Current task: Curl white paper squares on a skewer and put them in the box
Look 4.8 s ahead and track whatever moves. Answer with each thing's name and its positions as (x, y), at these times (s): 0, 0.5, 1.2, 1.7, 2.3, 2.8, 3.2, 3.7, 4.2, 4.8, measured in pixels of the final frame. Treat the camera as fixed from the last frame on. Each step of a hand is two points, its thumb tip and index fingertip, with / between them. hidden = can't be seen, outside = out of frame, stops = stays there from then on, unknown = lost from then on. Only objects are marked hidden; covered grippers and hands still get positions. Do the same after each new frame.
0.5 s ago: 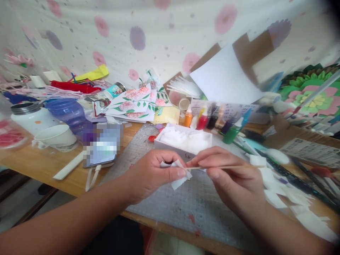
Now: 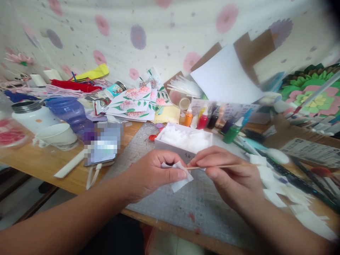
wooden skewer: (220, 166) (219, 166) (216, 165) (217, 161) (217, 159) (227, 138) (221, 161) (220, 170) stops
white paper square stack: (181, 177) (180, 176) (176, 168) (179, 162) (180, 159) (169, 134) (164, 151) (170, 161) (175, 168) (175, 171)
left hand: (190, 173)/(184, 179) (187, 168)/(181, 181) (185, 162)/(184, 168) (187, 169)/(178, 171) (179, 156)/(177, 165) (168, 133)/(168, 132) (181, 157)/(181, 143) (184, 169)/(181, 172) (186, 168)/(190, 175) (189, 170)/(190, 178)
right hand: (207, 171)/(199, 167) (204, 171)/(193, 169) (198, 169)/(188, 173) (200, 164)/(194, 168) (200, 160)/(194, 165) (208, 135)/(205, 139) (204, 158)/(197, 156) (201, 170)/(194, 168) (202, 171)/(193, 169) (202, 172)/(191, 171)

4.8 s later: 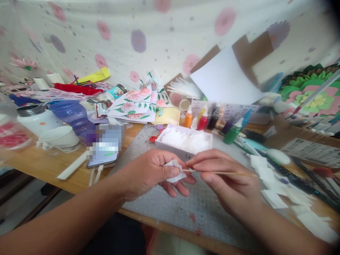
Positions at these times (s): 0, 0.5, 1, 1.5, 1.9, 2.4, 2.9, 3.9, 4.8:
wooden skewer: (219, 173) (219, 172) (219, 168) stops
white paper square stack: (175, 171) (177, 172) (179, 169) (183, 165) stops
left hand: (188, 171)/(189, 179) (188, 171)/(182, 169) (180, 159)/(174, 158) (185, 164)/(179, 176) (182, 164)/(180, 176) (186, 168)/(182, 176) (186, 167)/(182, 174) stops
right hand: (201, 173)/(190, 172) (197, 173)/(189, 173) (198, 168)/(190, 171) (199, 168)/(191, 169) (200, 168)/(193, 169) (205, 168)/(200, 166) (205, 169)/(198, 167) (205, 169)/(195, 169) (200, 170)/(193, 172)

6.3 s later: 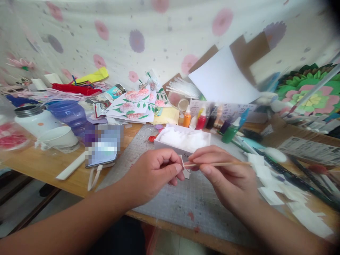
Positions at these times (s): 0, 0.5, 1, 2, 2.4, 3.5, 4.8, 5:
wooden skewer: (218, 164) (218, 167) (216, 163) (231, 144) (214, 162) (226, 135) (215, 160) (216, 161)
white paper square stack: (183, 166) (183, 165) (182, 165) (179, 154) (180, 158) (182, 154) (178, 158) (176, 162)
left hand: (182, 166)/(182, 174) (186, 168)/(181, 173) (184, 165)/(180, 172) (175, 157)/(171, 166) (182, 159)/(179, 169) (177, 158)/(172, 167) (181, 160)/(176, 150) (182, 163)/(181, 159)
right hand: (199, 166)/(192, 168) (198, 168)/(191, 170) (200, 164)/(190, 170) (211, 144)/(206, 144) (196, 162)/(189, 164) (210, 134)/(208, 139) (198, 162)/(191, 166) (199, 163)/(193, 167)

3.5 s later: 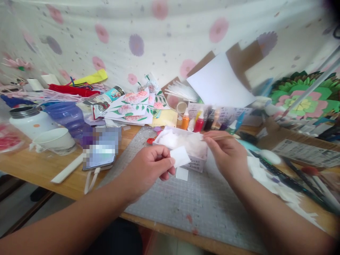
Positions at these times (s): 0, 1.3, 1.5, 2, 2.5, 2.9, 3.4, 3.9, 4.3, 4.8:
wooden skewer: (223, 137) (213, 163) (213, 163) (217, 166) (217, 167) (216, 167) (216, 167) (215, 167) (213, 167) (211, 165)
white paper square stack: (180, 157) (176, 160) (174, 164) (175, 171) (175, 172) (175, 172) (175, 172) (175, 172) (174, 165) (174, 165)
left hand: (175, 160)/(170, 169) (180, 163)/(175, 152) (181, 165)/(179, 161) (182, 167)/(178, 174) (182, 168)/(178, 175) (182, 170)/(177, 177) (182, 170)/(178, 177) (181, 170)/(179, 177) (181, 166)/(178, 171) (180, 163)/(178, 168)
right hand: (208, 137)/(205, 142) (196, 164)/(189, 168) (197, 165)/(191, 169) (200, 170)/(194, 167) (201, 170)/(193, 168) (201, 170)/(194, 169) (199, 169)/(191, 169) (199, 170)/(190, 171) (194, 170)/(188, 173) (193, 168)/(186, 173)

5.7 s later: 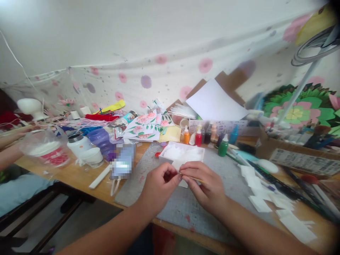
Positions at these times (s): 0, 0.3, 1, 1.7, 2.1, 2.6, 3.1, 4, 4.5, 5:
wooden skewer: (197, 180) (198, 171) (195, 168) (192, 170) (191, 169) (192, 169) (193, 166) (207, 151) (210, 148) (208, 151)
white paper square stack: (177, 169) (178, 168) (178, 168) (180, 168) (180, 167) (180, 167) (181, 168) (166, 149) (171, 150) (173, 150)
left hand: (182, 174)/(176, 179) (177, 175)/(178, 177) (176, 174)/(179, 176) (177, 172)/(178, 178) (177, 172)/(178, 178) (179, 172)/(179, 178) (180, 174)/(180, 176) (165, 157)/(164, 161) (172, 160)/(177, 154) (180, 167)/(180, 159)
right hand: (186, 177)/(179, 175) (188, 170)/(182, 172) (187, 168)/(182, 173) (186, 169)/(184, 174) (186, 167)/(184, 174) (186, 168)/(185, 175) (186, 166)/(186, 174) (200, 148)/(199, 152) (203, 147)/(200, 150) (201, 149)/(199, 152)

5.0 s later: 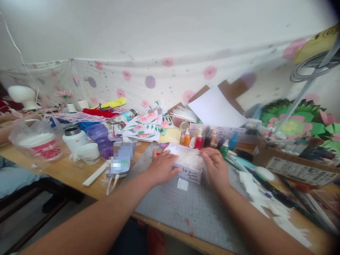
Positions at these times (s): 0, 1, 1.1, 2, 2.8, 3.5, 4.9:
wooden skewer: (209, 154) (207, 158) (207, 160) (197, 168) (202, 177) (203, 177) (209, 165)
white paper square stack: (183, 184) (185, 184) (185, 179) (175, 174) (176, 175) (177, 177) (179, 167)
left hand: (180, 168)/(179, 160) (183, 184)/(182, 187) (183, 180)/(179, 183) (180, 179)/(180, 167) (180, 172)/(177, 176) (182, 175)/(179, 178) (178, 168)/(176, 174)
right hand: (203, 152)/(200, 154) (200, 156)/(197, 160) (200, 158)/(197, 160) (191, 171)/(186, 172) (194, 179)/(186, 172) (194, 178)/(186, 174) (197, 165)/(191, 166)

